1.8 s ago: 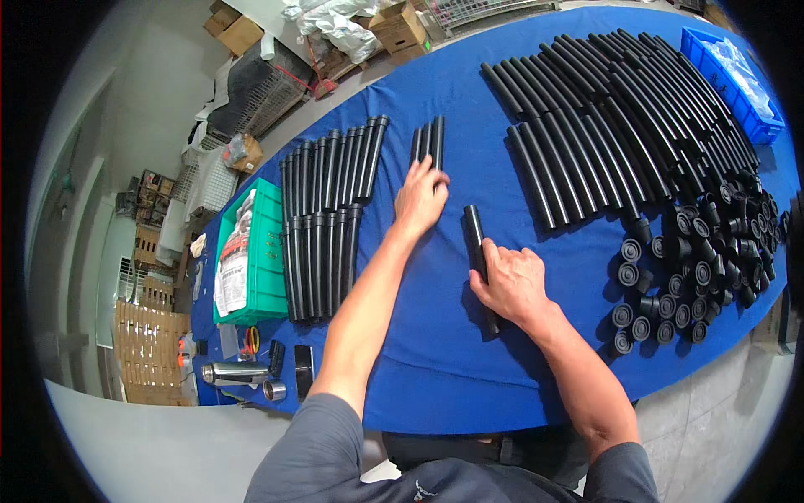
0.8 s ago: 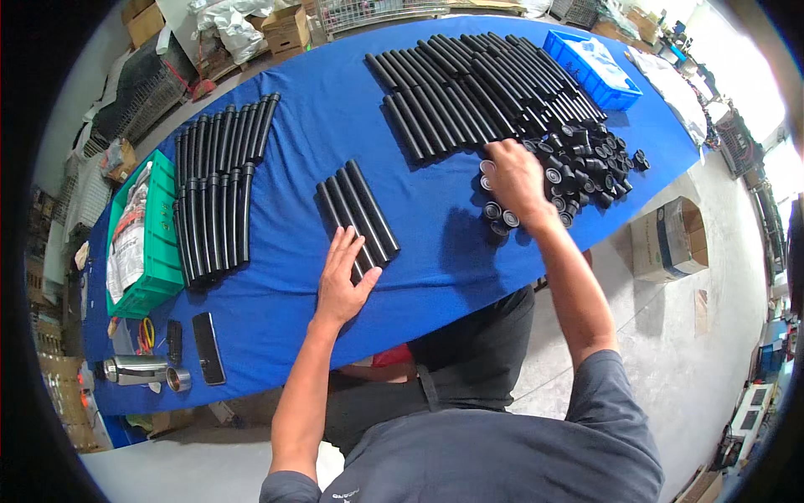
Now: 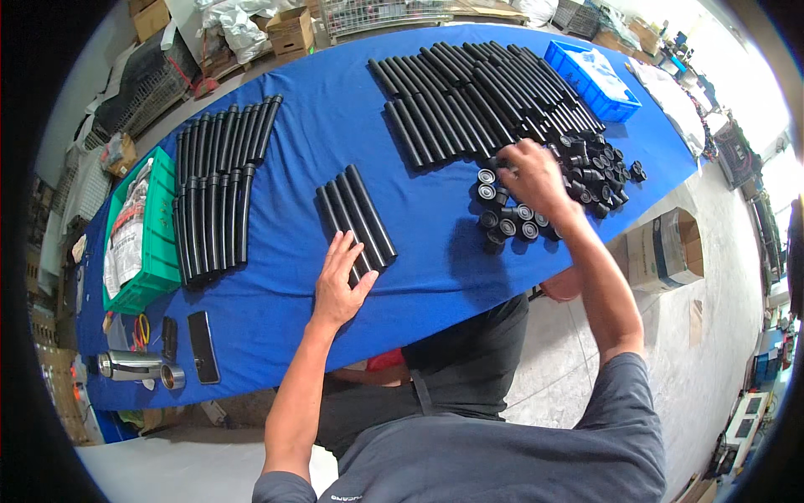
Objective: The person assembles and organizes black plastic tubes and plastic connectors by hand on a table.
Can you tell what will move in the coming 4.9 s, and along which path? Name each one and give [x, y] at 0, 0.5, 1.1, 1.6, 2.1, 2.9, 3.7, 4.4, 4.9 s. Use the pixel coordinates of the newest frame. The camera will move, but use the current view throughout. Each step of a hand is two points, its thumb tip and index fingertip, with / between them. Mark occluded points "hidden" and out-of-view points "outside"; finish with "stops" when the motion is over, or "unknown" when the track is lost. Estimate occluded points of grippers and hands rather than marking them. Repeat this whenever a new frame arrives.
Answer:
black plastic tube: [337, 234] [337, 234] [337, 234] [337, 234] [337, 234] [317, 241] [339, 354] [346, 377] [331, 389]
round black plastic connector: [499, 161] [452, 196] [423, 215] stops
round black plastic connector: hidden hidden hidden [497, 139] [454, 195] stops
round black plastic connector: hidden hidden hidden hidden [464, 148] [452, 173] stops
left hand: [372, 274]/[359, 245] [370, 272]/[357, 246] [374, 274]/[360, 247] [375, 273]/[360, 246] [377, 274]/[361, 245] [366, 277]/[336, 244] [347, 399]/[342, 378] [346, 402]/[352, 387] [305, 399]/[323, 384]
right hand: [505, 174]/[505, 165] [466, 195]/[477, 193] [538, 164]/[518, 150] [516, 145]/[495, 131] [482, 158]/[458, 137] [426, 242]/[427, 206] [346, 340]/[331, 315] [357, 372]/[341, 357] [356, 349]/[342, 335]

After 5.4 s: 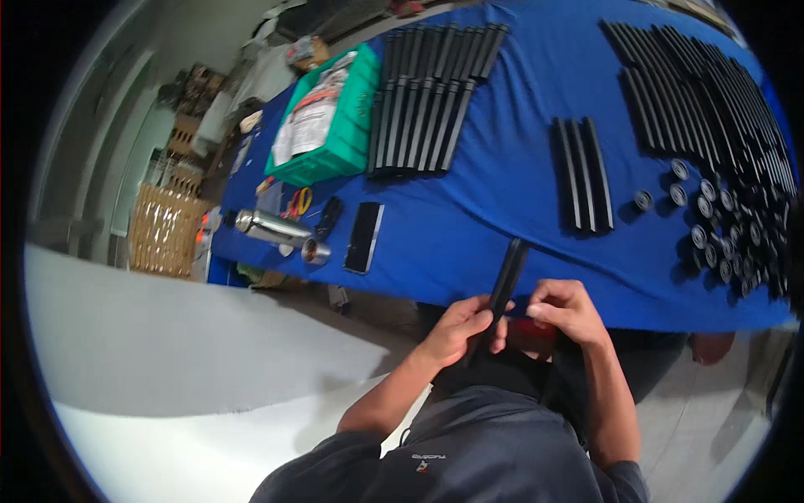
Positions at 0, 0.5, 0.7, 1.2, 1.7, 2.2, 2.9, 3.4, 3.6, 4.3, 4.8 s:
black plastic tube: [498, 302] [499, 333] [497, 336] [478, 262] [478, 291] [471, 264] [487, 255] [495, 249] [508, 252] [519, 257] [515, 264]
round black plastic connector: [642, 200] [642, 200] [642, 200] [642, 200] [640, 195] [571, 261] [565, 273] [571, 274] [575, 293] [582, 299] [580, 310]
left hand: [488, 312]/[510, 306] [481, 348]/[498, 341] [478, 344]/[498, 345] [464, 262]/[473, 245] [467, 293]/[484, 273] [480, 268]/[486, 249] [517, 265]/[513, 246] [522, 260]/[520, 242] [529, 267]/[533, 248] [515, 256]/[519, 238] [519, 262]/[520, 253]
right hand: [529, 310]/[533, 313] [517, 333]/[510, 313] [516, 331]/[514, 317] [531, 291]/[526, 260] [635, 217]/[636, 184] [571, 270]/[576, 250] [561, 284]/[564, 261] [562, 285]/[566, 263] [552, 295]/[560, 273] [564, 300]/[572, 281] [557, 311]/[569, 292]

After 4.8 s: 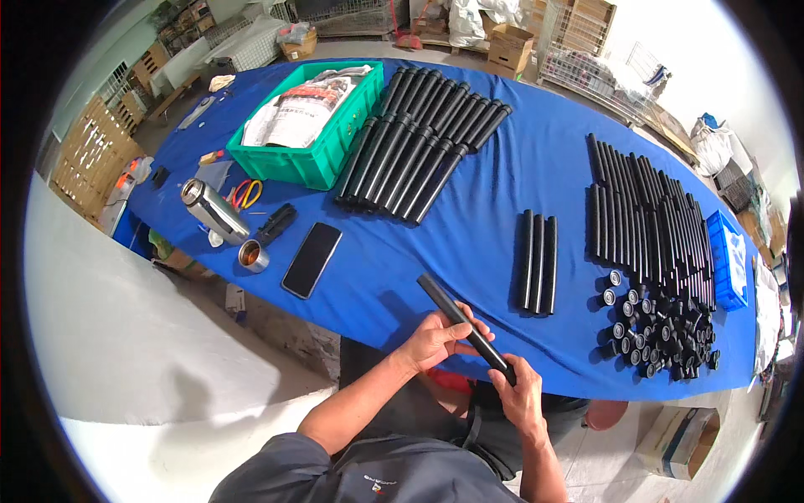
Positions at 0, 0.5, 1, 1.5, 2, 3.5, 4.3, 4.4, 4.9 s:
right hand: [490, 373]/[502, 358] [490, 372]/[503, 357] [494, 373]/[507, 358] [495, 376]/[499, 364] [495, 377]/[507, 362] [494, 384]/[496, 375] [494, 378]/[506, 363] [488, 393]/[492, 380] [502, 378]/[516, 363]

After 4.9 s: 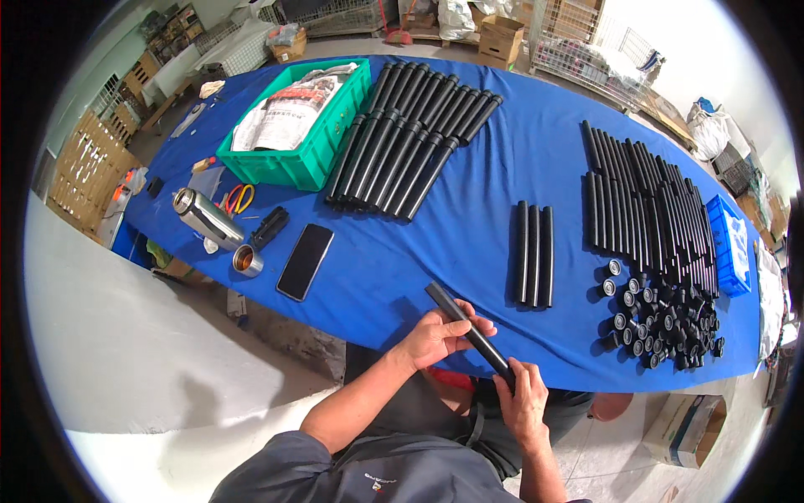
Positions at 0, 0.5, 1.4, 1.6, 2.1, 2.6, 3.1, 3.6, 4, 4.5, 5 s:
black plastic tube: [472, 333] [469, 335] [470, 336] [469, 336] [466, 335] [462, 330] [454, 333] [456, 332] [456, 332] [457, 329] [454, 315]
round black plastic connector: [513, 379] [506, 385] [502, 387] [502, 387] [507, 380] [501, 374] [491, 380] [493, 379] [492, 380] [496, 373] [508, 345]
left hand: [466, 325]/[472, 313] [462, 325]/[468, 314] [465, 327]/[472, 318] [463, 326]/[469, 314] [452, 321]/[459, 309] [452, 322]/[456, 306] [447, 329]/[452, 311] [452, 325]/[457, 309] [452, 327]/[456, 309] [451, 325]/[454, 306] [445, 313]/[449, 297]
right hand: [500, 374]/[514, 358] [494, 383]/[503, 367] [489, 388]/[485, 383] [487, 382]/[499, 363] [490, 376]/[488, 364] [485, 366]/[499, 344] [476, 377]/[475, 367] [473, 377]/[481, 359] [474, 376]/[481, 363] [479, 368]/[494, 349] [485, 351]/[490, 323]

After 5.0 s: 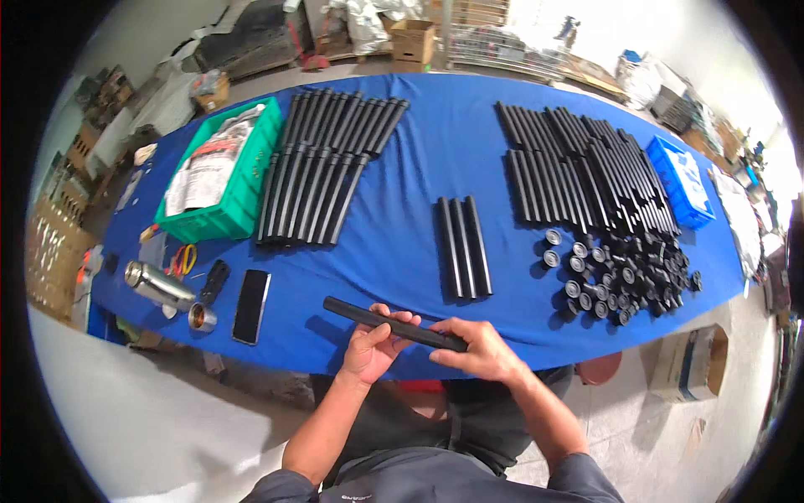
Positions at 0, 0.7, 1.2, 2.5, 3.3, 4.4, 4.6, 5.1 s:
black plastic tube: [396, 327] [361, 297] [373, 270] [380, 327] [396, 331] [397, 129] [391, 125] [408, 131]
round black plastic connector: [457, 343] [430, 302] [464, 285] [434, 307] [433, 291] [415, 107] [409, 105] [422, 108]
left hand: [386, 327]/[387, 310] [349, 305]/[341, 276] [461, 307]/[464, 269] [370, 344]/[356, 324] [384, 356]/[378, 346] [396, 138]/[398, 121] [392, 136]/[392, 114] [520, 249]/[521, 230]
right hand: [434, 355]/[434, 326] [403, 316]/[395, 311] [440, 280]/[420, 283] [414, 324]/[408, 318] [412, 301]/[404, 290] [414, 315]/[398, 308] [406, 310]/[391, 308] [402, 304]/[394, 308]

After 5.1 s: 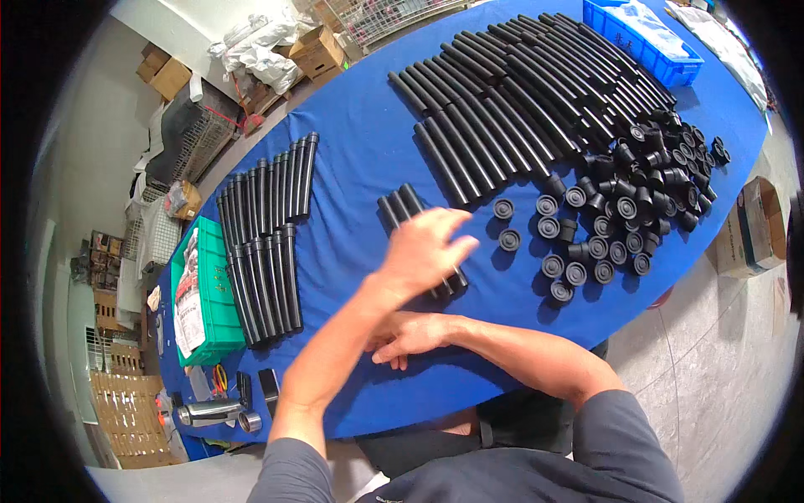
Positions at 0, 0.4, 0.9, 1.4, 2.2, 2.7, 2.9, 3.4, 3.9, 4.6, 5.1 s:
black plastic tube: [403, 239] [403, 239] [403, 239] [405, 252] [385, 253] [350, 337] [367, 395] [388, 416] [386, 419] [350, 422] [375, 428]
round black plastic connector: [509, 240] [506, 231] [369, 250] [350, 259] stops
left hand: [471, 241]/[465, 215] [516, 248]/[506, 231] [382, 250]/[362, 230] [409, 263]/[404, 232] [387, 257]/[354, 232] [361, 373]/[348, 355] [376, 415]/[361, 403] [381, 439]/[385, 419] [381, 442]/[395, 423] [334, 425]/[354, 397] [359, 436]/[386, 417]
right hand: [373, 358]/[375, 357] [379, 348]/[367, 347] [386, 358]/[381, 353] [393, 370]/[397, 367] [383, 378]/[391, 373] [377, 355]/[356, 335] [388, 384]/[354, 374] [402, 402]/[378, 406] [402, 401]/[390, 405] [398, 398]/[383, 394] [400, 400]/[373, 402]

